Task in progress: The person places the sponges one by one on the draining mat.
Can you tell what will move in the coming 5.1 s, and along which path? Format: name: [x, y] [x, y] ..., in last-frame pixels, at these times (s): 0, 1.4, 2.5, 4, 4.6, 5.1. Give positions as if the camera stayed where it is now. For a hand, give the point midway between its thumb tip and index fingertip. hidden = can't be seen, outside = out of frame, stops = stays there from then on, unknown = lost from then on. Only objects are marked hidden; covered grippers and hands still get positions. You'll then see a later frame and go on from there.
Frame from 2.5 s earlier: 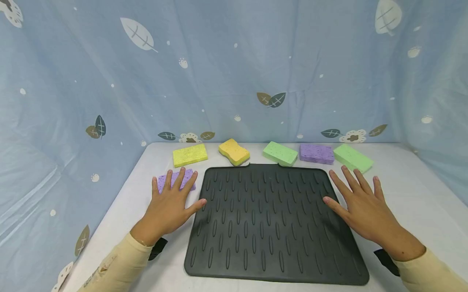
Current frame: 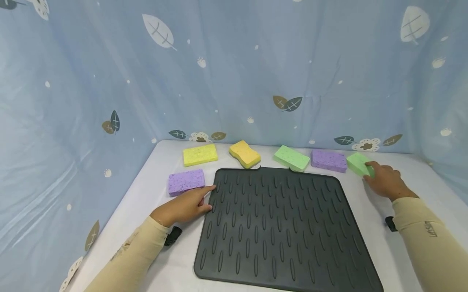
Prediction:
light green sponge: [361, 165] [356, 166] [325, 181] [323, 190] stops
right hand: [371, 171] [364, 171] [332, 186] [329, 196] [328, 196] [332, 185]

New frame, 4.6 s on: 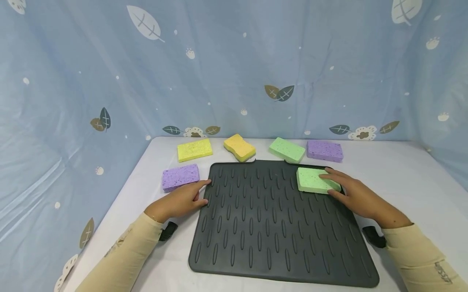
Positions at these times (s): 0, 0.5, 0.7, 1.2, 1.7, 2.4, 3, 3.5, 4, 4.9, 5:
purple sponge: [325, 150] [325, 150] [325, 150] [325, 150] [325, 150] [322, 150] [323, 150] [326, 154] [329, 151] [326, 160] [326, 162]
right hand: [323, 186] [327, 175] [330, 169] [333, 156] [328, 149] [327, 151] [328, 152] [332, 154] [334, 152] [332, 165] [333, 167]

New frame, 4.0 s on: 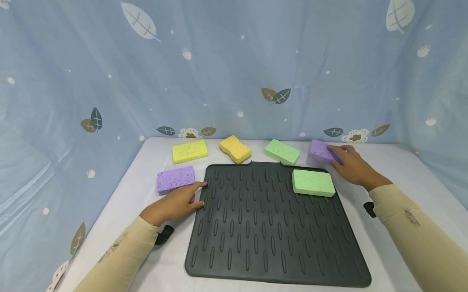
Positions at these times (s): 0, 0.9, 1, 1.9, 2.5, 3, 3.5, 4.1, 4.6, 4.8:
purple sponge: [325, 153] [323, 163] [323, 165] [319, 199] [320, 210] stops
right hand: [329, 155] [329, 168] [329, 170] [324, 205] [325, 215] [324, 218] [324, 219] [323, 215] [316, 185] [309, 173]

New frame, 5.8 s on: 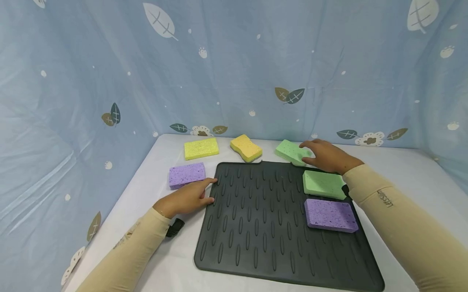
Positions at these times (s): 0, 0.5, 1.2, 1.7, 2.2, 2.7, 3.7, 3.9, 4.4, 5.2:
light green sponge: [293, 152] [292, 152] [291, 152] [291, 152] [292, 151] [294, 151] [281, 166] [279, 170] [279, 178] [279, 178]
right hand: [300, 154] [297, 154] [295, 157] [295, 157] [297, 155] [298, 155] [287, 171] [285, 174] [286, 182] [288, 182]

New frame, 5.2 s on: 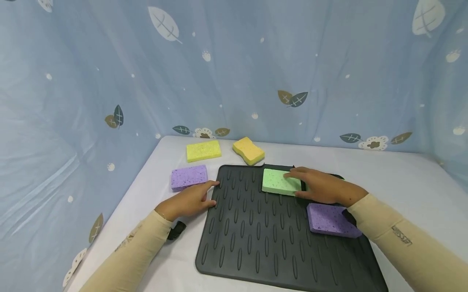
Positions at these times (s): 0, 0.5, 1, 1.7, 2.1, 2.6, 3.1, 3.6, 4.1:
left hand: [215, 194] [216, 195] [215, 194] [215, 194] [213, 187] [200, 176] [197, 179] stops
right hand: [290, 186] [324, 181] [354, 186] [355, 212] stops

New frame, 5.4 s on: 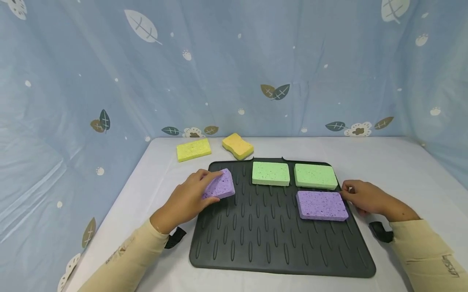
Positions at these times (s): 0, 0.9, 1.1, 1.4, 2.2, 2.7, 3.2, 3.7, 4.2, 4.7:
purple sponge: [218, 186] [264, 203] [271, 202] [277, 204] [279, 205] [278, 204] [273, 204] stops
left hand: [219, 188] [267, 206] [276, 206] [282, 207] [284, 209] [285, 207] [270, 167] [251, 146] [247, 143] [245, 146]

